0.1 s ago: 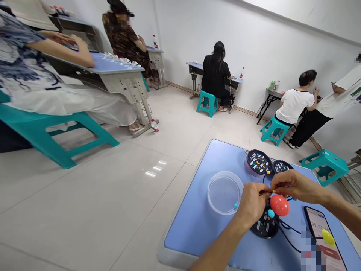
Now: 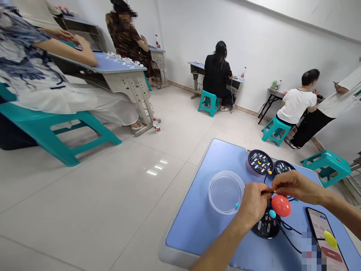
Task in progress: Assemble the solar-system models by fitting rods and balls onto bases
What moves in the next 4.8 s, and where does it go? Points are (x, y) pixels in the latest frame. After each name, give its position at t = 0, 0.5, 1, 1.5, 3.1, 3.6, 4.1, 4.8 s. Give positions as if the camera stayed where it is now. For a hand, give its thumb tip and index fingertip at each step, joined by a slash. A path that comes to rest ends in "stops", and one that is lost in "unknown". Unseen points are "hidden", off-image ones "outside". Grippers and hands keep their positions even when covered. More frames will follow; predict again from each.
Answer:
small turquoise ball: (237, 205) (237, 205) (237, 205) (237, 205) hidden (289, 225) outside (293, 226)
left hand: (271, 196)/(282, 195) (270, 196)/(280, 198) (269, 196)/(278, 197) (269, 195)/(279, 193) (222, 220)/(221, 207) (254, 261)/(261, 256) outside (285, 239)/(287, 219)

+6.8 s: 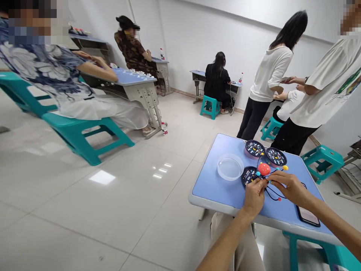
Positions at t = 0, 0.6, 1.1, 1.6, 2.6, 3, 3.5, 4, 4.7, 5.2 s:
solar-system model with red sun: (253, 175) (254, 176) (254, 176) (258, 178) (254, 181) (254, 181) (258, 189) (255, 179) (230, 165) (229, 165)
small turquoise ball: (269, 181) hidden hidden (260, 180) (260, 180) (260, 180) hidden hidden hidden hidden
left hand: (263, 184)/(272, 182) (264, 183)/(272, 185) (264, 183)/(270, 183) (259, 191)/(263, 182) (243, 180)/(241, 182) (243, 185)/(244, 184) (246, 191)/(250, 192) (243, 182)/(244, 179) (220, 171)/(220, 165) (221, 165)/(220, 159)
right hand: (271, 181)/(264, 184) (275, 183)/(270, 189) (277, 182)/(272, 189) (313, 185)/(303, 182) (274, 205)/(269, 211) (274, 201)/(268, 207) (277, 202)/(268, 198) (271, 190)/(267, 187) (243, 171)/(241, 172) (242, 169)/(242, 170)

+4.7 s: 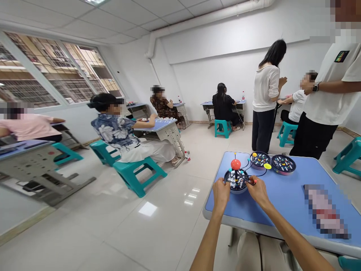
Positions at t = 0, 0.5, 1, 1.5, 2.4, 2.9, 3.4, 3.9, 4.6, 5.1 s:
solar-system model with red sun: (236, 178) (236, 178) (235, 178) (236, 177) (236, 176) (235, 176) (236, 173) (233, 162) (233, 158) (238, 158)
empty clear plastic bowl: (236, 189) (236, 189) (236, 188) (236, 187) (237, 187) (236, 186) (236, 183) (233, 171) (233, 167) (238, 166)
round black printed base lid: (260, 159) (260, 159) (260, 159) (260, 159) (260, 159) (260, 159) (260, 159) (260, 159) (259, 159) (259, 173)
clear bowl of rods and balls: (259, 167) (259, 167) (259, 167) (259, 167) (259, 167) (259, 167) (259, 167) (259, 167) (256, 166) (256, 182)
left hand: (226, 185)/(227, 180) (226, 180)/(226, 174) (226, 179)/(227, 178) (225, 180)/(226, 174) (225, 179)/(224, 174) (224, 177)/(223, 172) (224, 174)/(222, 169) (223, 164)/(222, 160) (224, 160)/(224, 156) (228, 159)/(228, 155)

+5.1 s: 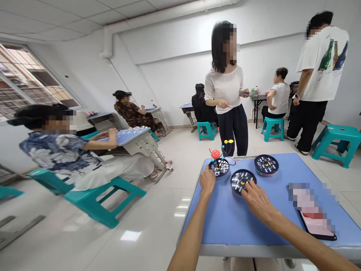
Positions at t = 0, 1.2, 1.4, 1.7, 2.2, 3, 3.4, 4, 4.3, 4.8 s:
round black printed base lid: (243, 181) (236, 203) (235, 205) (235, 199) (213, 200) (216, 202) (255, 186) (251, 201) stops
clear bowl of rods and balls: (240, 193) (237, 220) (236, 222) (237, 218) (246, 221) (252, 212) (248, 212) (222, 216) stops
left hand: (209, 170)/(208, 165) (246, 232)/(222, 197) (244, 224)/(222, 196) (246, 226)/(222, 197) (253, 224)/(240, 198) (221, 255)/(217, 242) (261, 222)/(236, 192) (230, 230)/(208, 202) (231, 231)/(207, 202) (230, 233)/(206, 204)
right hand: (250, 193)/(243, 197) (235, 218)/(237, 190) (234, 219)/(238, 196) (235, 210)/(237, 189) (212, 215)/(217, 187) (215, 219)/(220, 188) (252, 198)/(256, 177) (250, 213)/(252, 190) (249, 214)/(251, 190) (228, 205)/(232, 211)

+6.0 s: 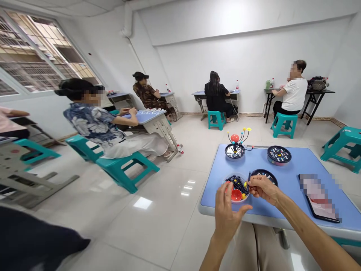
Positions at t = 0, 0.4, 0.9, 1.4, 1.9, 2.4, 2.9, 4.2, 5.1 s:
short black center post: (249, 178) (276, 195) (267, 174) (265, 174) (264, 176) (264, 177) hidden hidden hidden
left hand: (249, 203)/(233, 182) (270, 206)/(273, 202) (269, 196)/(257, 182) (266, 193)/(254, 178) (266, 193)/(254, 178) (265, 193)/(254, 177) (268, 194)/(255, 178) (245, 216)/(247, 207) (223, 196)/(227, 191)
right hand: (247, 183)/(250, 187) (271, 198)/(270, 199) (263, 176)/(263, 178) (264, 178)/(263, 181) (264, 178)/(266, 185) (263, 179)/(264, 184) unknown

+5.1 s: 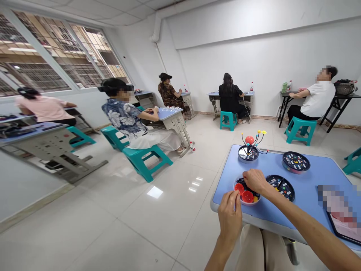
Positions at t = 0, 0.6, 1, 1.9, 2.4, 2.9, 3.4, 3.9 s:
thin curved black rod: hidden hidden hidden (257, 183) (263, 189) (263, 183) (265, 182) (263, 184)
thick black rod: hidden hidden hidden (242, 181) (252, 186) (248, 190) (239, 194) (241, 194)
left hand: (236, 196)/(241, 191) (241, 181)/(243, 186) (241, 179)/(244, 183) (243, 188)/(246, 182) (254, 187)/(254, 189) (253, 190)/(253, 192) (244, 195)/(245, 189) (240, 195)/(239, 191)
right hand: (247, 177)/(245, 180) (253, 180)/(252, 182) (253, 179)/(250, 181) (259, 186)/(255, 187) (264, 195)/(260, 189) (262, 186)/(255, 189) (265, 183)/(259, 189) (262, 185)/(257, 191)

